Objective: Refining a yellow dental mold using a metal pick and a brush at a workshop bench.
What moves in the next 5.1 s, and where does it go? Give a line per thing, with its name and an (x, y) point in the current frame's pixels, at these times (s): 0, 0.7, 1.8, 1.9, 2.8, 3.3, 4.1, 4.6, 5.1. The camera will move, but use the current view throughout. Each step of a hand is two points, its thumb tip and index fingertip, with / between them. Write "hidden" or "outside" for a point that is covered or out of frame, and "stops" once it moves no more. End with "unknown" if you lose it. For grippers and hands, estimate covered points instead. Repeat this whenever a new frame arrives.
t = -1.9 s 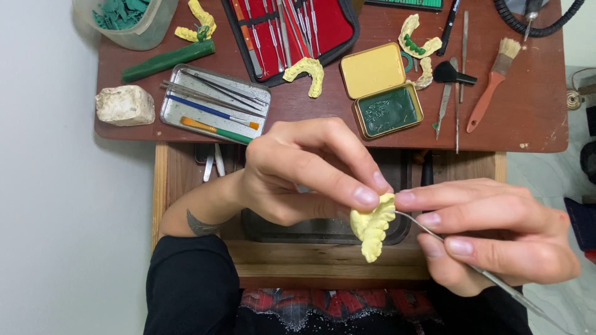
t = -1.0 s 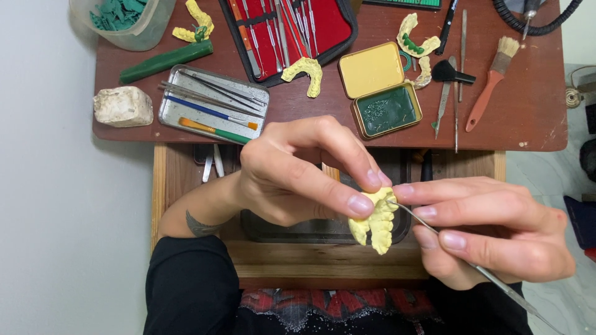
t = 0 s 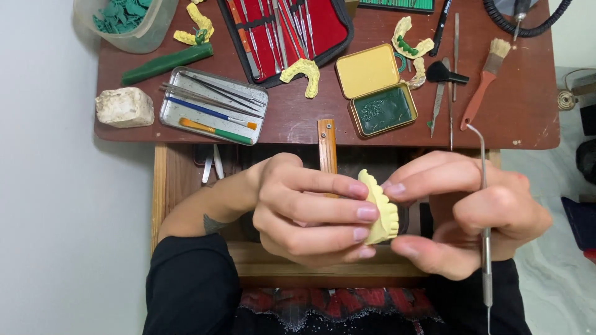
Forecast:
yellow dental mold: (381, 211) (374, 199) (378, 196) (376, 198) (377, 212) stops
metal dental pick: (486, 237) (476, 233) (486, 248) (490, 252) (491, 250) stops
left hand: (375, 247)/(367, 239) (374, 237)/(362, 221) (356, 216)/(365, 196) (356, 224)/(366, 197) (349, 241)/(369, 207) stops
right hand: (394, 243)/(461, 225) (388, 233)/(453, 226) (473, 246)/(497, 235) (440, 244)/(463, 236) (434, 238)/(460, 243) (428, 236)/(457, 238) stops

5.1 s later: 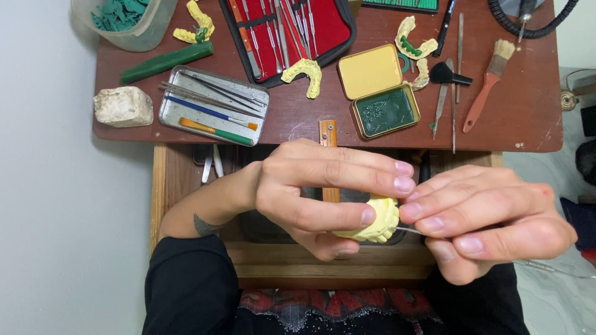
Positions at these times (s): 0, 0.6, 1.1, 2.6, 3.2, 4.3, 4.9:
left hand: (350, 248)/(371, 217) (350, 248)/(372, 215) (347, 247)/(374, 215) (335, 247)/(373, 216) (337, 250)/(374, 216) (336, 247)/(371, 219) (345, 245)/(363, 219)
right hand: (435, 241)/(462, 244) (435, 240)/(463, 243) (435, 244)/(462, 247) (424, 255)/(455, 256) (427, 252)/(454, 256) (424, 249)/(452, 256) (436, 247)/(470, 256)

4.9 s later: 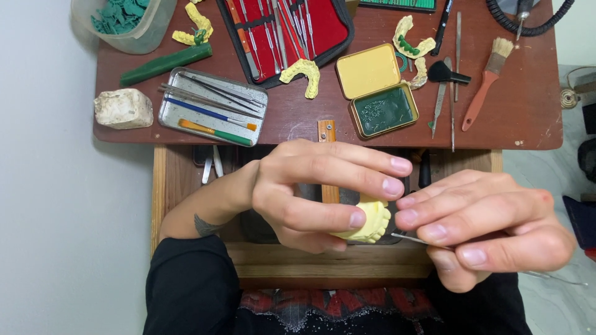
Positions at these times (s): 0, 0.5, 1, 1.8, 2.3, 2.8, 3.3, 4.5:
left hand: (341, 244)/(358, 217) (354, 235)/(363, 227) (362, 224)/(365, 223) (364, 230)/(366, 224) (363, 235)/(367, 219) (360, 241)/(366, 215) (360, 242)/(368, 213) (347, 242)/(368, 206)
right hand: (433, 245)/(467, 254) (425, 251)/(454, 258) (425, 253)/(451, 255) (424, 250)/(452, 257) (425, 249)/(454, 255) stops

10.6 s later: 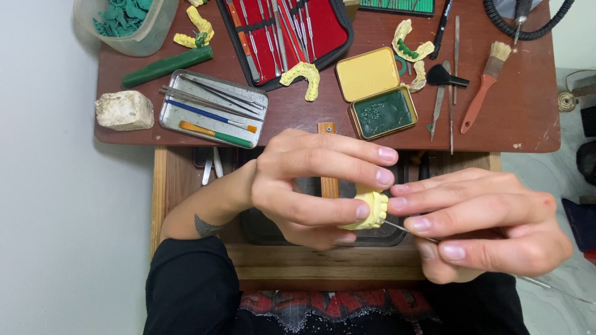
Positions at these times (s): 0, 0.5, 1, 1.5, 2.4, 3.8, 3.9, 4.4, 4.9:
yellow dental mold: (372, 208) (373, 208) (373, 208) (373, 208) (374, 206) (372, 206) (372, 206) (362, 206) (356, 210)
metal dental pick: (488, 263) (491, 263) (489, 264) (491, 264) (490, 264) (489, 264) (489, 264) (497, 263) (501, 265)
left hand: (349, 233)/(365, 212) (349, 231)/(370, 213) (349, 231)/(370, 209) (349, 230)/(370, 209) (348, 230)/(369, 209) (350, 221)/(369, 209) (352, 220)/(370, 206) (331, 222)/(354, 206) (322, 216)/(341, 211)
right hand: (422, 263)/(445, 252) (427, 262)/(449, 252) (419, 258)/(445, 251) (422, 258)/(443, 252) (418, 258)/(441, 251) (417, 256)/(440, 249) (414, 249)/(439, 247) (438, 255)/(463, 252) (446, 252)/(464, 254)

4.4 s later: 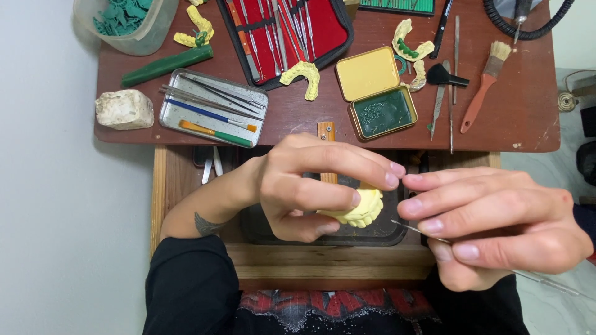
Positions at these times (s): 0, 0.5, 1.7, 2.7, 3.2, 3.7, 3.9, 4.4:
yellow dental mold: (361, 206) (356, 209) (364, 223) (368, 219) (362, 222) stops
metal dental pick: (496, 262) (501, 264) (497, 274) (491, 264) (481, 266) (478, 267) (477, 267) (477, 263)
left hand: (331, 221)/(354, 206) (322, 215)/(341, 211) (341, 238)/(345, 229) (349, 241)/(360, 220) (330, 230)/(358, 223) (331, 228)/(356, 223) stops
right hand: (438, 254)/(462, 252) (446, 251)/(464, 254) (443, 265)/(464, 268) (434, 254)/(460, 253) (420, 262)/(442, 261) (415, 263)/(439, 261) (414, 261)/(439, 263) (415, 256)/(439, 258)

